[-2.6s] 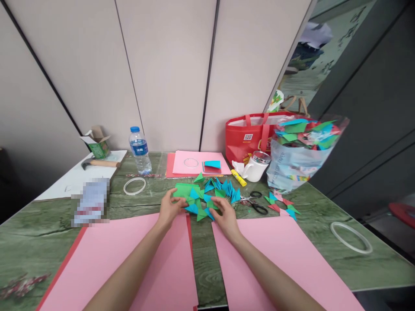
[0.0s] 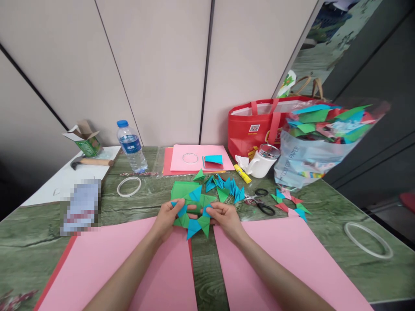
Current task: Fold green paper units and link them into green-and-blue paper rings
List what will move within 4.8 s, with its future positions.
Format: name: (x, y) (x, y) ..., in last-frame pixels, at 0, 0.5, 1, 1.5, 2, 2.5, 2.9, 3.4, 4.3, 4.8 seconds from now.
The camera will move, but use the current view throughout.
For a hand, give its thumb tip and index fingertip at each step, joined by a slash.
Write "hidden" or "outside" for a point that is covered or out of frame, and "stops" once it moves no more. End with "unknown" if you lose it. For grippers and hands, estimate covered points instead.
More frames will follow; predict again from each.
green-and-blue paper ring: (194, 212) (211, 198) (215, 197) (215, 201) (212, 200) (212, 200) (211, 201) (208, 204) (204, 208) (204, 207)
left hand: (187, 200)/(191, 201) (175, 192)/(185, 192) (176, 193)/(187, 194) (180, 195)/(189, 198) (181, 195)/(189, 199) (182, 196)/(191, 200) (183, 197)/(192, 201) (181, 196)/(189, 200) (187, 207)/(183, 198) (190, 208)/(188, 201)
right hand: (208, 210)/(205, 209) (223, 194)/(217, 195) (228, 196)/(219, 191) (227, 195)/(218, 196) (224, 200)/(218, 191) (231, 193)/(216, 193) (226, 194)/(213, 194) (222, 196)/(212, 197) (221, 195)/(213, 202) (219, 199)/(213, 201)

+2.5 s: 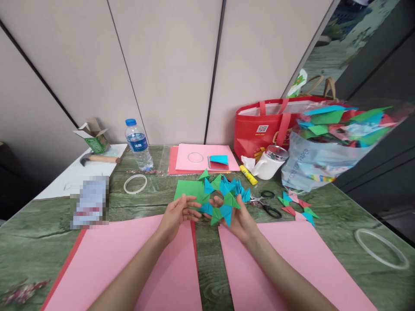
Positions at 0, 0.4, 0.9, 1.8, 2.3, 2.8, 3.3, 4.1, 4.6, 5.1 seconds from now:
green-and-blue paper ring: (218, 200) (217, 201) (215, 204) (209, 207) (210, 206) (207, 207) (207, 207) (207, 203) (207, 202) (209, 210)
left hand: (188, 195)/(196, 199) (189, 196)/(198, 200) (187, 195)/(195, 199) (193, 206)/(189, 197) (196, 207)/(194, 200) (191, 204)/(187, 196) (195, 207)/(191, 216) (189, 199)/(190, 198) (193, 201)/(194, 210) (198, 207)/(190, 220)
right hand: (238, 194)/(222, 193) (233, 195)/(219, 194) (229, 196)/(218, 197) (227, 196)/(219, 202) (225, 199)/(219, 201) (226, 196)/(214, 199) (225, 198)/(212, 200) (223, 197)/(216, 196) (219, 199)/(215, 198) (216, 201)/(211, 204)

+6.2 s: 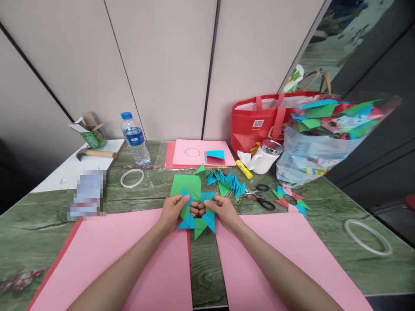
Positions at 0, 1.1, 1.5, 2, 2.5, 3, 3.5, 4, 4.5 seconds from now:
green-and-blue paper ring: (198, 211) (193, 188) (194, 187) (195, 188) (195, 184) (198, 185) (198, 187) (269, 184) (320, 221)
left hand: (191, 196)/(191, 204) (191, 198)/(190, 197) (190, 198)/(190, 195) (193, 200)/(186, 203) (198, 201)/(193, 207) (199, 200)/(199, 208) (195, 200)/(193, 206) (186, 198)/(185, 191) (187, 202)/(187, 195)
right hand: (206, 202)/(203, 204) (204, 202)/(203, 202) (208, 197)/(206, 203) (201, 203)/(202, 204) (204, 207)/(207, 198) (206, 207)/(212, 202) (206, 202)/(206, 203) (258, 179)/(261, 180) (275, 186)/(270, 190)

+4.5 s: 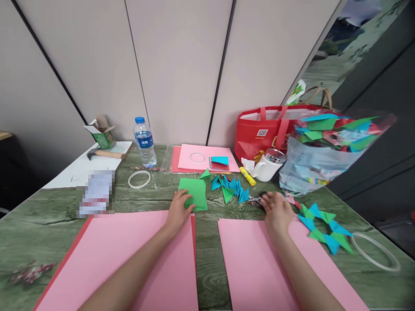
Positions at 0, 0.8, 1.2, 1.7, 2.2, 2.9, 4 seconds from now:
stack of large pink paper: (279, 263) (279, 263) (281, 261) (280, 259) (282, 263) (275, 255) (275, 258)
pile of blue and green folded paper units: (230, 188) (230, 188) (230, 188) (230, 188) (230, 188) (226, 185) (212, 178)
right hand: (280, 193)/(274, 197) (212, 223)/(209, 220) (222, 240)/(213, 223) (219, 228)/(214, 217) (230, 214)/(236, 219) (223, 203)/(227, 212) (210, 181)/(220, 165)

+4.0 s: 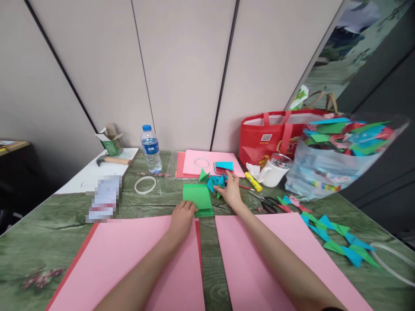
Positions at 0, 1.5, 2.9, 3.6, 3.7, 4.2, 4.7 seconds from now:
green paper sheet: (198, 200) (206, 207) (205, 208) (205, 208) (205, 208) (206, 210) (208, 211)
left hand: (195, 211)/(196, 210) (203, 208)/(199, 199) (202, 208)/(198, 199) (202, 208)/(200, 199) (202, 208)/(200, 199) (203, 209)/(204, 202) (205, 210)/(206, 205)
right hand: (215, 186)/(225, 169) (213, 211)/(216, 196) (211, 213)/(213, 204) (211, 212)/(212, 203) (211, 212)/(213, 203) (211, 213)/(211, 204) (211, 212)/(214, 200)

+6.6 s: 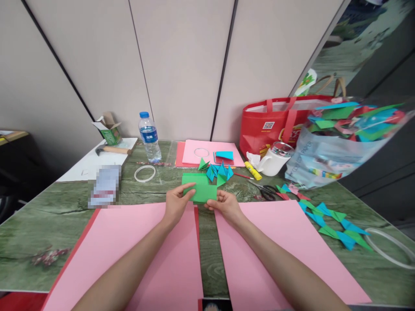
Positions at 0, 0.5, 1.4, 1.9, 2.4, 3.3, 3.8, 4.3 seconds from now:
left hand: (196, 191)/(195, 184) (196, 191)/(195, 184) (209, 204)/(203, 189) (209, 205)/(206, 201) (208, 200)/(204, 201) (207, 200)/(200, 177) (206, 200)/(209, 192) (200, 196)/(203, 187)
right hand: (208, 203)/(210, 197) (208, 202)/(208, 196) (214, 194)/(213, 191) (214, 195)/(213, 193) (216, 193)/(215, 190) (216, 193)/(216, 189) (207, 202)/(215, 183) (212, 200)/(216, 181)

